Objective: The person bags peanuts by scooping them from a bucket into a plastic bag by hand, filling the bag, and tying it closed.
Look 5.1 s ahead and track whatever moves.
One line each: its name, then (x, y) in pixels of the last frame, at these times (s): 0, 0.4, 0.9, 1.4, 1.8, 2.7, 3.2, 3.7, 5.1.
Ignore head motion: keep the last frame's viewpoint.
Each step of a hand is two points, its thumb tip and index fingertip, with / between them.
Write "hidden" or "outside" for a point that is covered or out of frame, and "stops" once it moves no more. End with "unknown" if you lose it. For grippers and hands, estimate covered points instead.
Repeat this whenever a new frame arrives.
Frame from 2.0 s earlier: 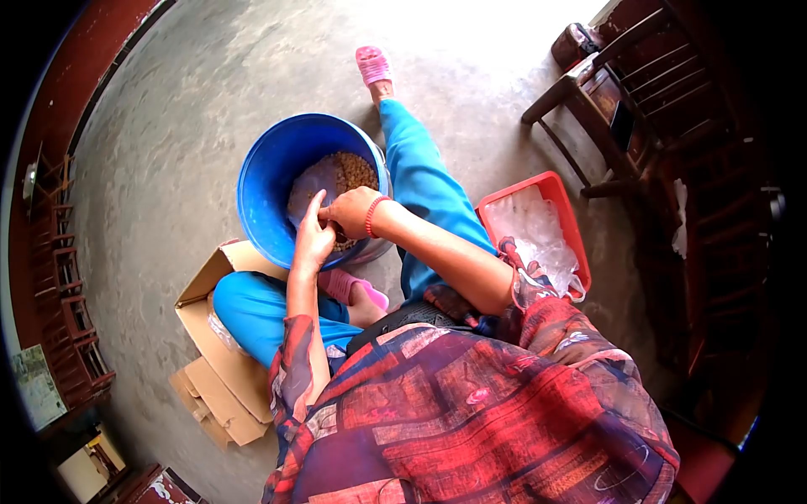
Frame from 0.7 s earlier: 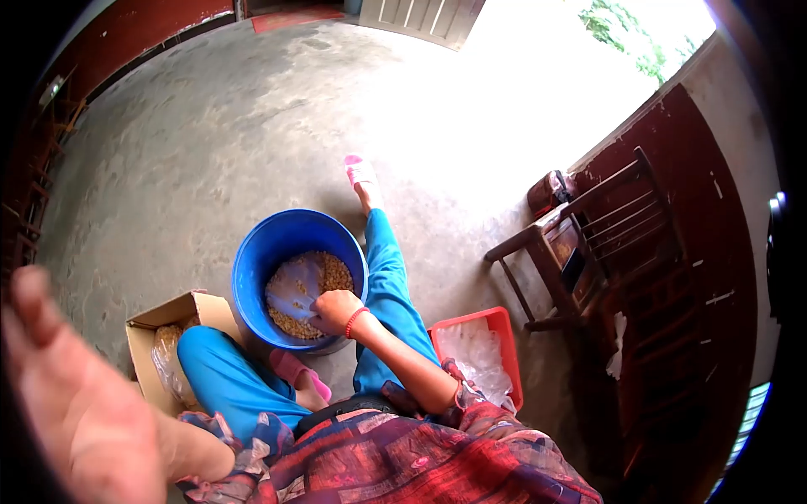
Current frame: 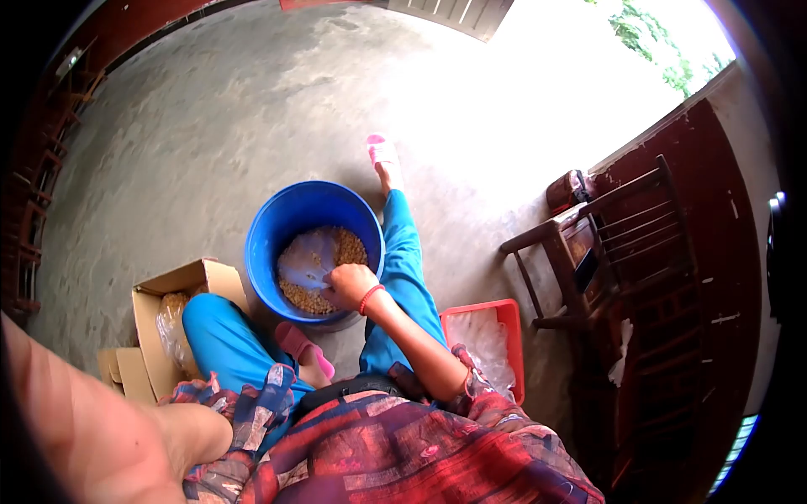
right hand: (324, 291)/(332, 287) (326, 290)/(335, 288) (325, 290)/(331, 284) (327, 290)/(335, 286) (325, 290)/(333, 285) (329, 294)/(334, 288) (327, 290)/(329, 285) (322, 293)/(322, 283) (572, 258)/(590, 271)

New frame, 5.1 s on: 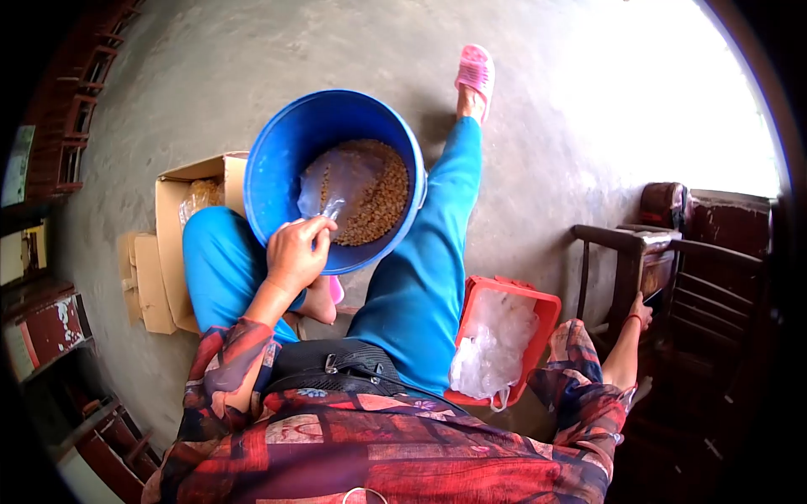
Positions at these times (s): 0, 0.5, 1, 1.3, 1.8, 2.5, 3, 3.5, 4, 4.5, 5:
clear plastic bag of peanuts: (335, 185) (346, 187) (350, 189) (351, 189) (354, 188) (343, 194) (331, 199) (323, 188) (314, 192) (322, 187) (314, 190)
right hand: (639, 286)/(648, 310) (640, 301)/(644, 324) (642, 297)/(644, 328) (640, 298)/(644, 328) (638, 298)/(645, 327) (539, 194)/(546, 177) (366, 123)/(365, 87) (378, 129)/(365, 89) (382, 132)/(368, 89) stops

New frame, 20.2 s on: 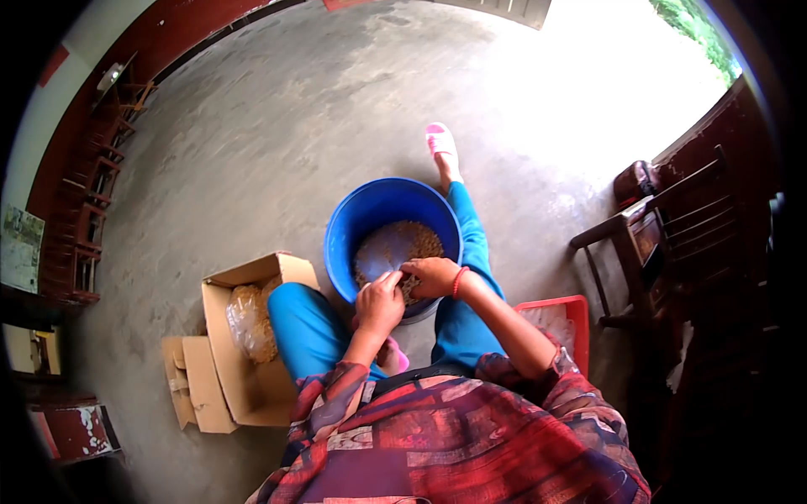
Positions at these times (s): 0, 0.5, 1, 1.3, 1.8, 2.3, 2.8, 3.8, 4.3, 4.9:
left hand: (396, 286)/(400, 276) (396, 285)/(402, 278) (381, 273)/(383, 248) (345, 260)/(337, 224) (357, 270)/(343, 232) (355, 269)/(345, 232) (356, 271)/(350, 235) stops
right hand: (412, 292)/(405, 276) (408, 291)/(403, 278) (404, 265)/(407, 262) (406, 265)/(403, 253) (427, 238)/(418, 229) (393, 285)/(392, 282) (399, 298)/(398, 297) (384, 242)/(379, 232) (381, 266)/(381, 270) (396, 300)/(398, 298)

